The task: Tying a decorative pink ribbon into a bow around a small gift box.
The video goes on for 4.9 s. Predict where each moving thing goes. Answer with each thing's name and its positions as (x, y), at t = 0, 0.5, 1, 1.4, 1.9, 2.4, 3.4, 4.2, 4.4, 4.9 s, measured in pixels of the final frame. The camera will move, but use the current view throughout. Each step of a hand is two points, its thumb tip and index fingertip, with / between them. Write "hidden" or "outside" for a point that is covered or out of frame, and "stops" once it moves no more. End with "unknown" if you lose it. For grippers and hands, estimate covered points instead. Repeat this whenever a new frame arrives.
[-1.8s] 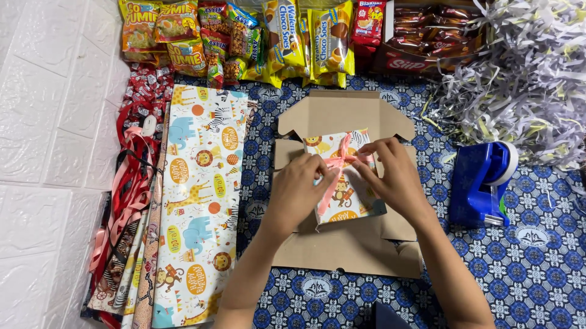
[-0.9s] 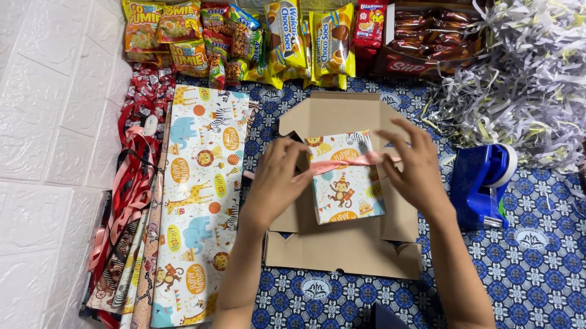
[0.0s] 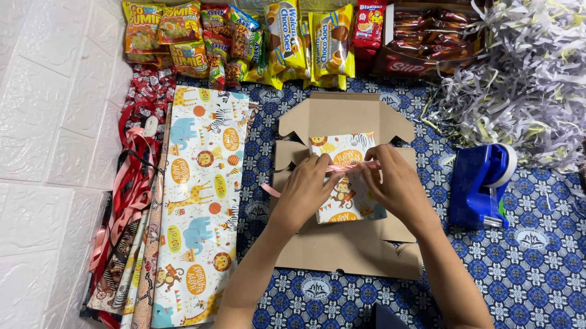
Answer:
left hand: (337, 173)/(329, 171) (340, 169)/(337, 170) (335, 163)/(330, 170) (342, 163)/(334, 169) (341, 164)/(333, 169) (340, 163)/(330, 170) (331, 146)/(338, 156) (339, 164)/(356, 140) (343, 159)/(351, 152) (346, 153)/(343, 156)
right hand: (360, 167)/(366, 160) (355, 172)/(359, 171) (360, 165)/(367, 168) (357, 168)/(363, 170) (373, 161)/(370, 174) (363, 161)/(359, 170) (364, 166)/(352, 163) (351, 170)/(353, 144) (356, 165)/(354, 159) (355, 162)/(354, 158)

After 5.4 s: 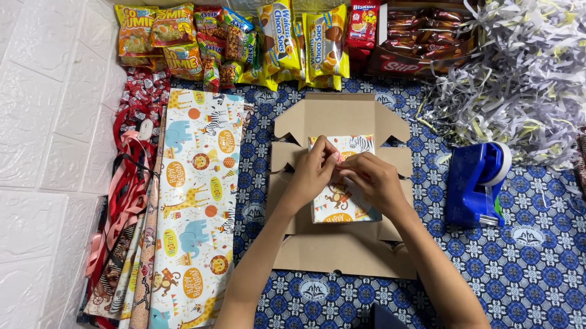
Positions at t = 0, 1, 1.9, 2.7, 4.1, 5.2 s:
pink satin ribbon: (338, 159) (345, 160) (344, 161) (344, 159) (341, 171) (342, 165)
left hand: (337, 154)/(335, 156) (341, 157)/(339, 157) (339, 156)/(338, 158) (321, 157)/(319, 158) (326, 178)/(327, 164) (327, 177)/(322, 169)
right hand: (342, 169)/(340, 167) (348, 164)/(348, 158) (354, 153)/(359, 143) (374, 151)/(376, 142) (355, 185)/(358, 169) (362, 164)/(362, 163)

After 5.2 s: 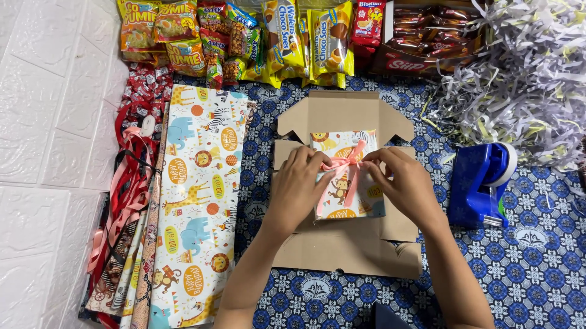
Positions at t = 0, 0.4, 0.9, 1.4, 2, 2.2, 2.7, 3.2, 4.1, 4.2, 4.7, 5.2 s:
pink satin ribbon: (346, 164) (347, 166) (347, 163) (346, 161) (352, 165) (350, 166) (293, 175) (434, 170) (326, 74) (335, 70) (355, 103) (349, 106)
small gift box in animal-print paper: (347, 175) (347, 175) (347, 175) (347, 175) (347, 175) (347, 175) (344, 183) (343, 194) (347, 178) stops
left hand: (332, 176)/(326, 168) (334, 172)/(326, 170) (289, 150)/(285, 153) (317, 155)/(323, 137) (314, 154)/(307, 165) (290, 141)/(293, 165) (251, 133)/(266, 142) (269, 91)/(305, 76) (319, 90)/(354, 71) (330, 90)/(357, 84) (357, 113)/(361, 113) (336, 95)/(355, 112)
right hand: (367, 164)/(366, 162) (355, 168)/(362, 165) (409, 141)/(414, 143) (364, 162)/(367, 146) (385, 163)/(385, 153) (393, 161)/(395, 149) (457, 139)/(445, 136) (585, 109)/(559, 90) (413, 90)/(406, 86) (402, 96)/(396, 90) (367, 103)/(362, 85) (368, 120)/(359, 111)

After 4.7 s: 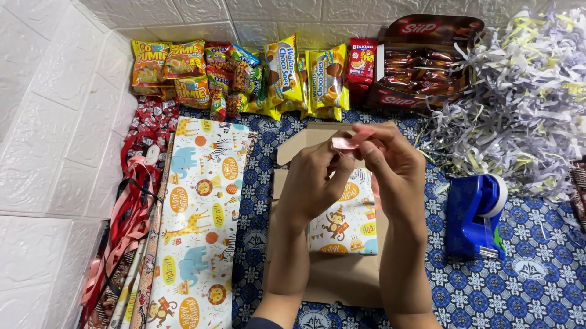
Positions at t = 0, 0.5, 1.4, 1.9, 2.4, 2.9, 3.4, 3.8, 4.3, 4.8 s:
pink satin ribbon: (349, 142) (344, 145) (354, 157) (353, 150) (345, 190) (346, 195) (346, 196) stops
left hand: (351, 151)/(355, 149) (332, 134)/(350, 149) (353, 153)/(365, 169) (309, 142)/(327, 138) (231, 161)/(249, 171) (240, 179)/(222, 146) (327, 204)/(324, 194) (326, 195)/(324, 193) (332, 202)/(327, 198) (340, 201)/(332, 201)
right hand: (360, 141)/(356, 125) (362, 156)/(353, 148) (370, 162)/(366, 153) (413, 141)/(419, 138) (475, 184)/(469, 187) (477, 183)/(478, 169) (375, 203)/(371, 183) (362, 202)/(365, 194) (354, 201)/(362, 199) (355, 200)/(362, 206)

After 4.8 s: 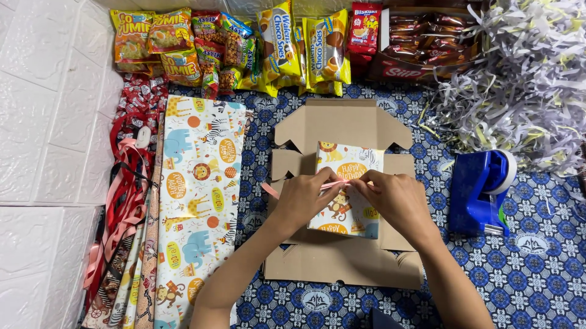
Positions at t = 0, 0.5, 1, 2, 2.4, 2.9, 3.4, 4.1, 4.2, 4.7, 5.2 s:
pink satin ribbon: (346, 183) (345, 180) (344, 178) (335, 180) (336, 172) (341, 170) (338, 172) (339, 171) (339, 171) (333, 170) (339, 169)
left hand: (342, 184)/(333, 184) (331, 181)/(326, 183) (331, 178)/(322, 184) (330, 178)/(331, 189) (319, 156)/(330, 164) (328, 168)/(339, 169) (326, 175)/(348, 160) (339, 173)/(336, 170) (337, 169)/(333, 169) (331, 163)/(329, 164) (336, 171)/(333, 171)
right hand: (357, 183)/(365, 189) (364, 173)/(371, 188) (361, 172)/(370, 186) (345, 184)/(343, 187) (352, 178)/(344, 182) (354, 175)/(342, 168) (344, 177)/(348, 162) (347, 174)/(345, 170) (347, 172)/(345, 168) (341, 178)/(336, 180) (342, 174)/(339, 156)

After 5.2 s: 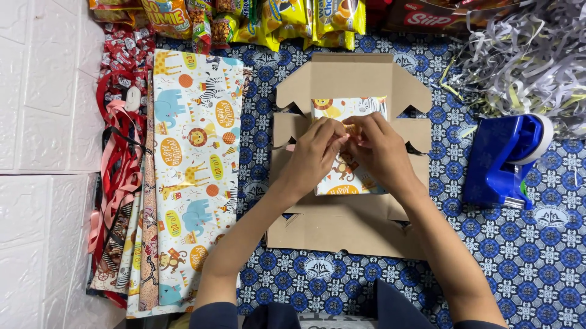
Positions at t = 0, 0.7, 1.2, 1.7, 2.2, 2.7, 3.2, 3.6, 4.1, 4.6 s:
left hand: (345, 137)/(342, 138) (344, 135)/(341, 137) (343, 138)/(339, 139) (329, 130)/(321, 132) (329, 129)/(324, 127) (330, 130)/(328, 128) (321, 128)/(321, 122) (323, 136)/(320, 121) (323, 132)/(310, 107) (318, 129)/(312, 126)
right hand: (351, 141)/(349, 120) (356, 132)/(354, 131) (369, 126)/(367, 131) (386, 120)/(383, 127) (378, 121)/(383, 103) (350, 144)/(349, 145) (382, 141)/(383, 132) (375, 160)/(378, 163) (377, 167)/(383, 165) (385, 134)/(389, 128)

